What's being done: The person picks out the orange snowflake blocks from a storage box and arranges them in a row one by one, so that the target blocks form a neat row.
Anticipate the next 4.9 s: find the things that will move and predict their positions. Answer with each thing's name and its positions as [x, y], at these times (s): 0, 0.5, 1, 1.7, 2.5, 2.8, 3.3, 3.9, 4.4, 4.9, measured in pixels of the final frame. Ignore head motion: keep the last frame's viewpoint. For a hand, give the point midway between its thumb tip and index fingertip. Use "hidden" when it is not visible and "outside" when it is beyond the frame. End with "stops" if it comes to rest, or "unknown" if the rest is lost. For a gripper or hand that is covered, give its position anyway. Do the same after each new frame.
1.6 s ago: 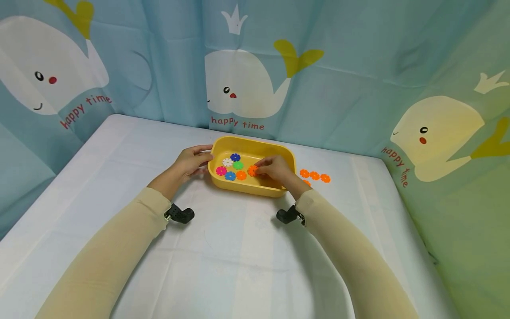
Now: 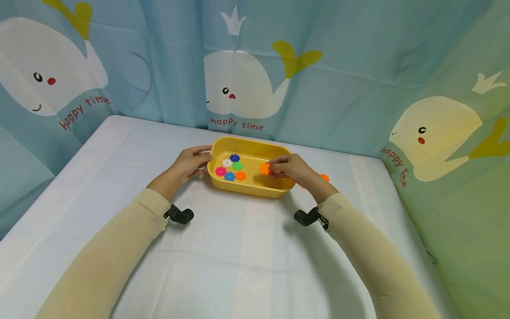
orange snowflake block: [265, 168] [275, 169] [284, 169] [296, 171] [309, 176] [312, 179] [315, 181] [318, 185] stops
right hand: [279, 167] [288, 166] [296, 167] [310, 170] [322, 175] [325, 178] [328, 181] stops

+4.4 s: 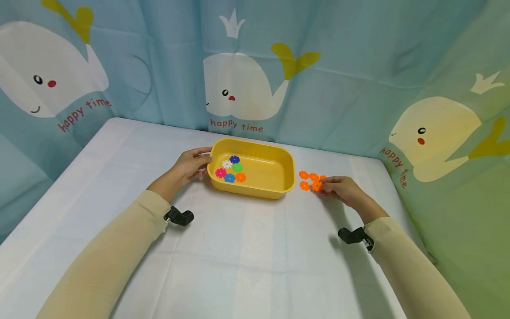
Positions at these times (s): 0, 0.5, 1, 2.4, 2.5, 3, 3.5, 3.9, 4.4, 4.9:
right hand: [330, 185] [329, 185] [326, 186] [330, 183] [328, 181] [306, 171] [279, 171] [265, 174] [255, 174] [252, 176]

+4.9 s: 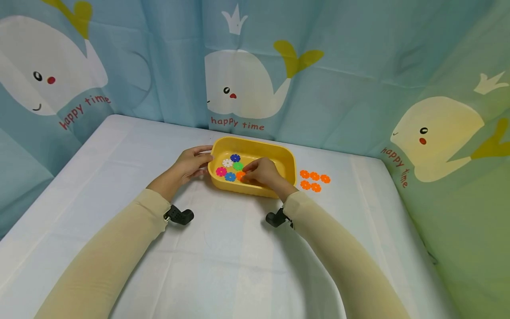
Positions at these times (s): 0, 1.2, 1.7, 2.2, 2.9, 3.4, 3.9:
orange snowflake block: [241, 176] [242, 176] [242, 176] [243, 175] [244, 175] [247, 175] [252, 178]
right hand: [253, 175] [252, 176] [254, 174] [254, 172] [256, 173] [259, 173] [264, 174]

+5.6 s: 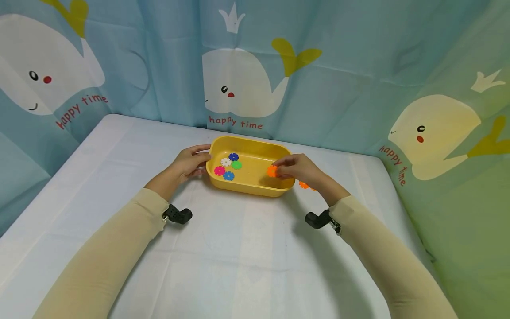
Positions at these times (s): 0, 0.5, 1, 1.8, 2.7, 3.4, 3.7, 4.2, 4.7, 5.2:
orange snowflake block: [273, 171] [280, 171] [286, 170] [295, 171] [306, 175] [312, 177] [316, 180] [322, 183] [324, 185] [325, 187]
right hand: [284, 169] [292, 168] [298, 168] [308, 169] [319, 173] [326, 177] [330, 178] [335, 181] [337, 183] [338, 185]

